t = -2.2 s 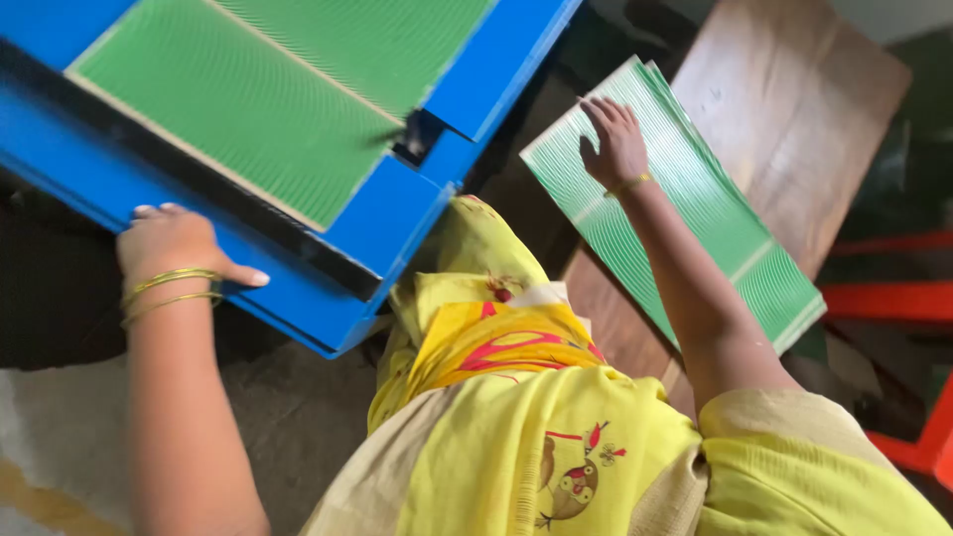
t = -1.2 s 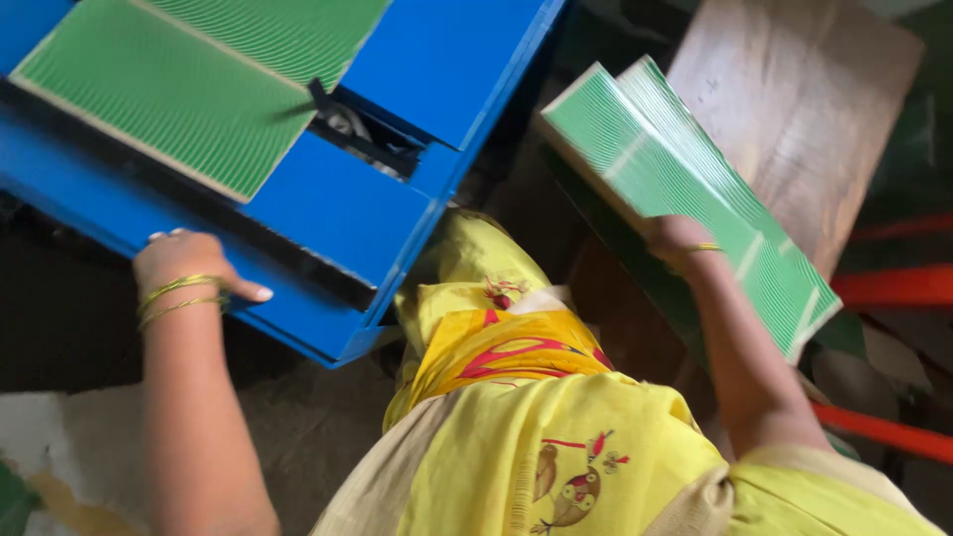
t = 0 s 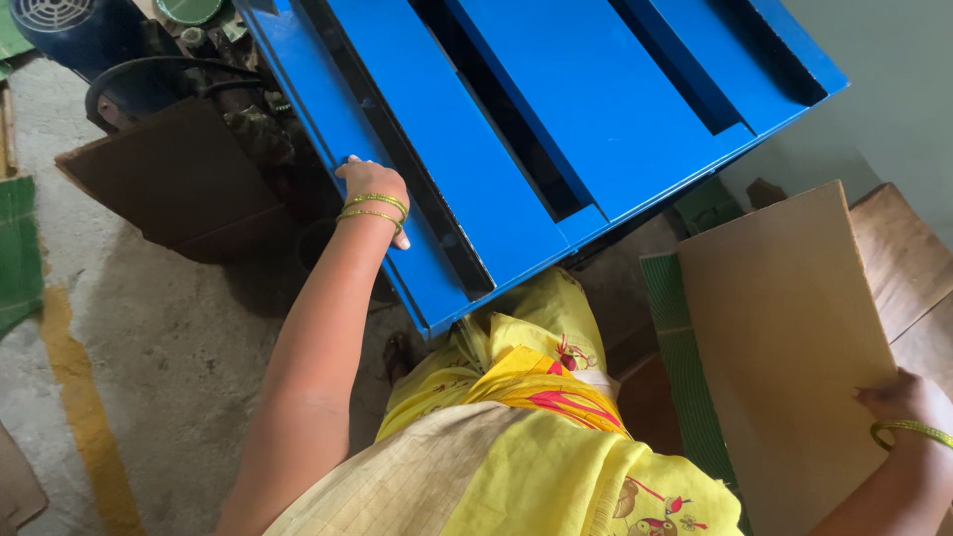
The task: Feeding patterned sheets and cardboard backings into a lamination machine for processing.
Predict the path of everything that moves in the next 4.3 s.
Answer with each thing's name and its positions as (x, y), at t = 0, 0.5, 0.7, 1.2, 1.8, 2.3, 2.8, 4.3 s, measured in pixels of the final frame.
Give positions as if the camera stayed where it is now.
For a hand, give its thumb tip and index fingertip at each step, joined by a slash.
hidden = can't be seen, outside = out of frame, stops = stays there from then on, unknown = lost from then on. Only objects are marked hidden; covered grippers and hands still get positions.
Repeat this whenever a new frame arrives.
green leaf-patterned sheet: (789, 357) (815, 302) (831, 269) (901, 122) (666, 61) (575, 66) (524, 121) (524, 121)
green leaf-patterned sheet: (681, 365) (681, 365) (681, 365) (681, 365) (681, 365) (681, 365) (681, 365) (744, 280)
left hand: (405, 251)/(384, 186) (411, 248)/(391, 193) (412, 252)/(391, 192) (409, 250)/(390, 188) (408, 248)/(390, 177) (399, 256)/(384, 184) (390, 256)/(364, 190) (332, 260)/(287, 203)

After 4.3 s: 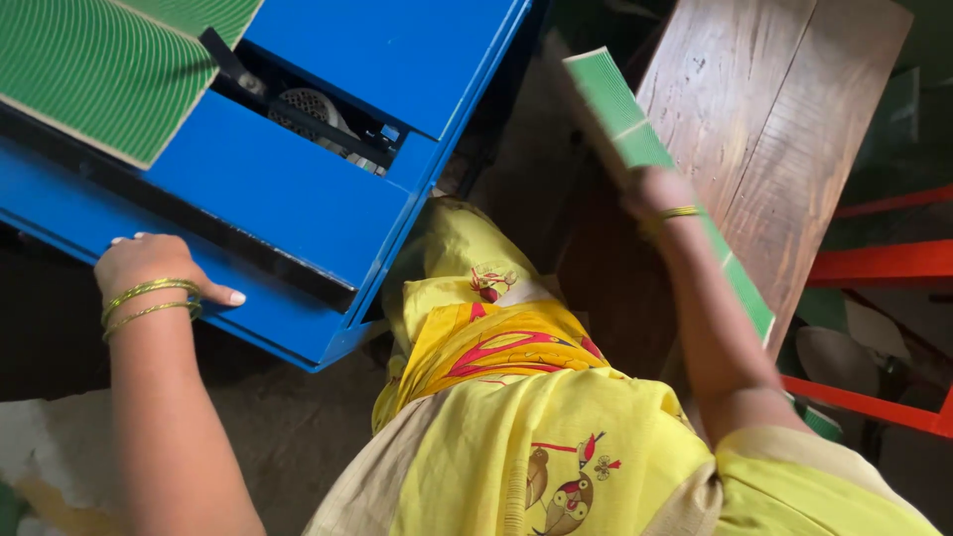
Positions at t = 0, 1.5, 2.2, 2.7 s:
green leaf-patterned sheet: (663, 186) (684, 281) (745, 250) (531, 24)
left hand: (244, 305)/(171, 265) (263, 301)/(217, 245) (265, 296)/(221, 240) (278, 295)/(228, 231)
right hand: (633, 196)/(637, 186) (765, 243)/(785, 221) (867, 220)/(878, 192) (806, 180)/(777, 88)

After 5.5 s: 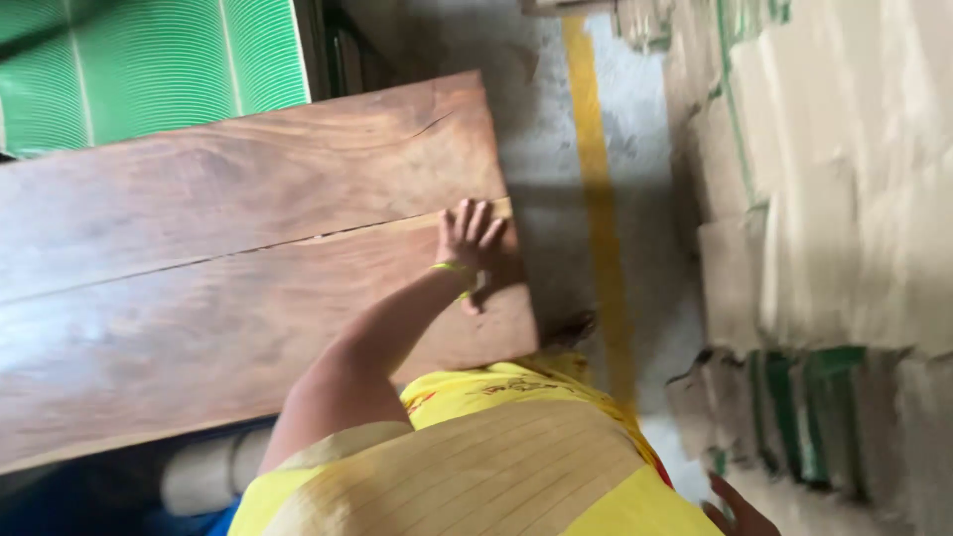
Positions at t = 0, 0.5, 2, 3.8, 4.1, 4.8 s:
stack of green cardboard-backed sheets: hidden hidden outside (302, 105) (312, 147) (280, 401)
left hand: (472, 310)/(496, 211) (386, 294)/(399, 230) (289, 117)/(297, 110) (222, 277)/(242, 257) (161, 321)/(195, 284) outside
right hand: (691, 487)/(696, 454) (661, 228)/(658, 204) (477, 2)/(501, 14) unknown

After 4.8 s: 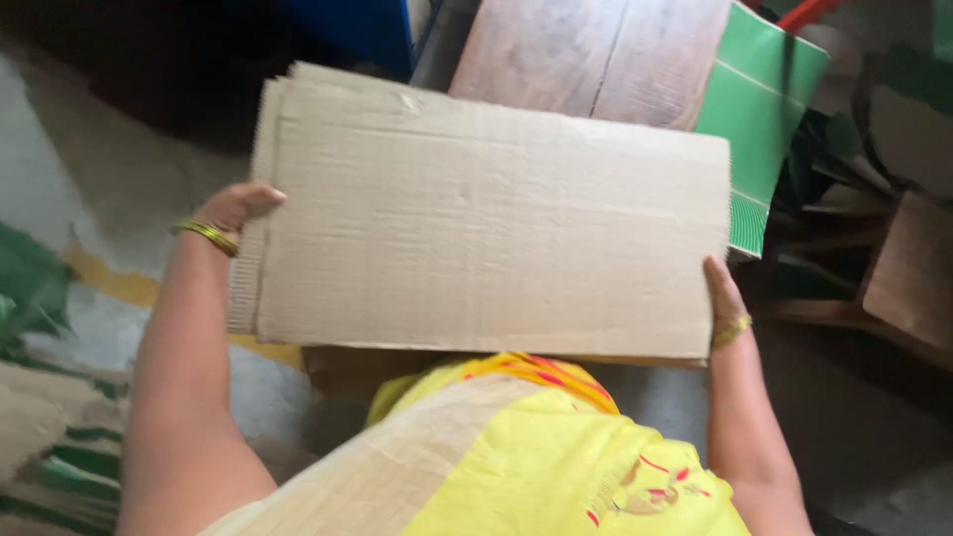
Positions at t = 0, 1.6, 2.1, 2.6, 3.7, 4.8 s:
stack of green cardboard-backed sheets: (491, 223) (477, 200) (555, 133) (551, 79) (593, 132) (601, 165)
green leaf-patterned sheet: hidden hidden hidden (568, 11) outside outside
left hand: (281, 193)/(291, 192) (241, 193)/(242, 170) (225, 149)/(230, 111) outside outside (304, 32)/outside
right hand: (711, 251)/(687, 242) (735, 217)/(713, 205) unknown

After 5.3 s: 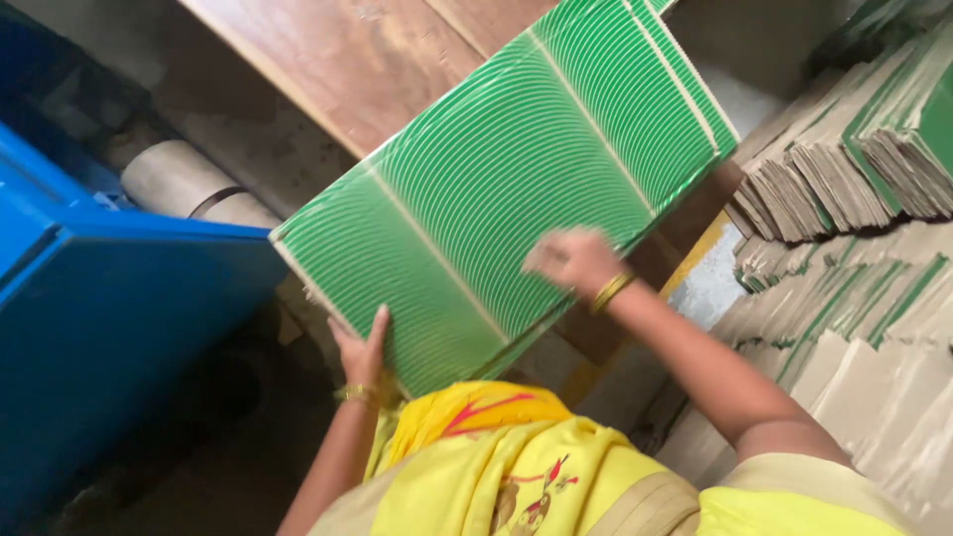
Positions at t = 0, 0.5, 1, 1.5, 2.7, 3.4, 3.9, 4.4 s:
stack of green cardboard-backed sheets: (506, 201) (497, 205) (464, 258) (481, 246) (701, 175) (604, 209) (490, 272) (490, 272)
green leaf-patterned sheet: hidden hidden hidden hidden hidden (558, 147) outside outside
green leaf-patterned sheet: hidden hidden hidden hidden hidden hidden (445, 170) (459, 213)
left hand: (378, 316)/(332, 324) (336, 343)/(320, 329) (280, 366)/(294, 356) (259, 377)/(274, 365) (603, 90)/(570, 12) (434, 138)/(420, 152) outside outside
right hand: (541, 266)/(556, 250) (689, 35)/(682, 67) (682, 169)/(680, 182) (664, 172)/(652, 155) (888, 317)/(844, 310) (645, 259)/(643, 216) (581, 218)/(558, 197) (547, 227)/(519, 218)

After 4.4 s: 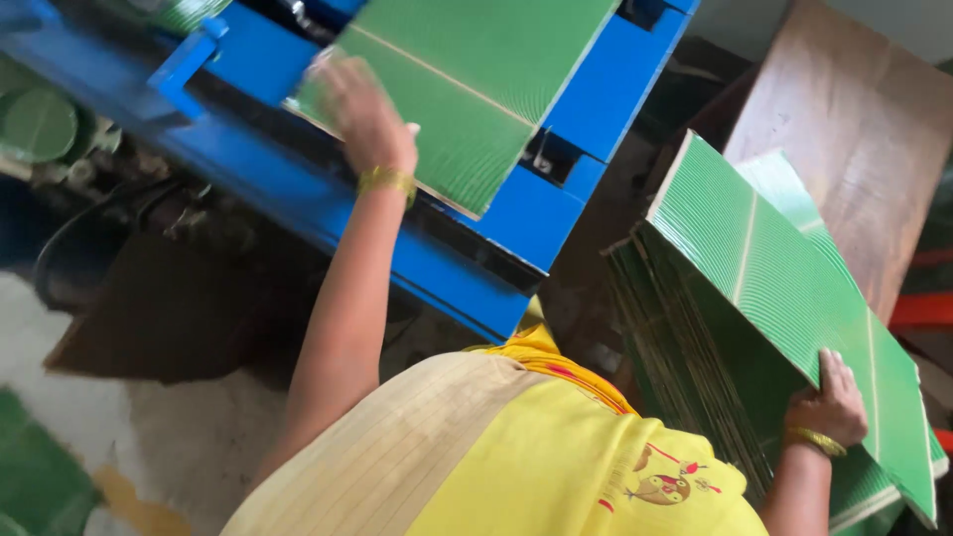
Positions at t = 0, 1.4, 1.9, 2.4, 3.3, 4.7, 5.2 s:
stack of green cardboard-backed sheets: (715, 365) (943, 488) (916, 418) (877, 374) stops
green leaf-patterned sheet: (789, 305) hidden hidden hidden (500, 261) (650, 253) (767, 362)
right hand: (823, 389)/(820, 359) outside (800, 449)/(775, 431) (797, 445)/(779, 456) (659, 468)/(669, 414) (944, 460)/outside outside

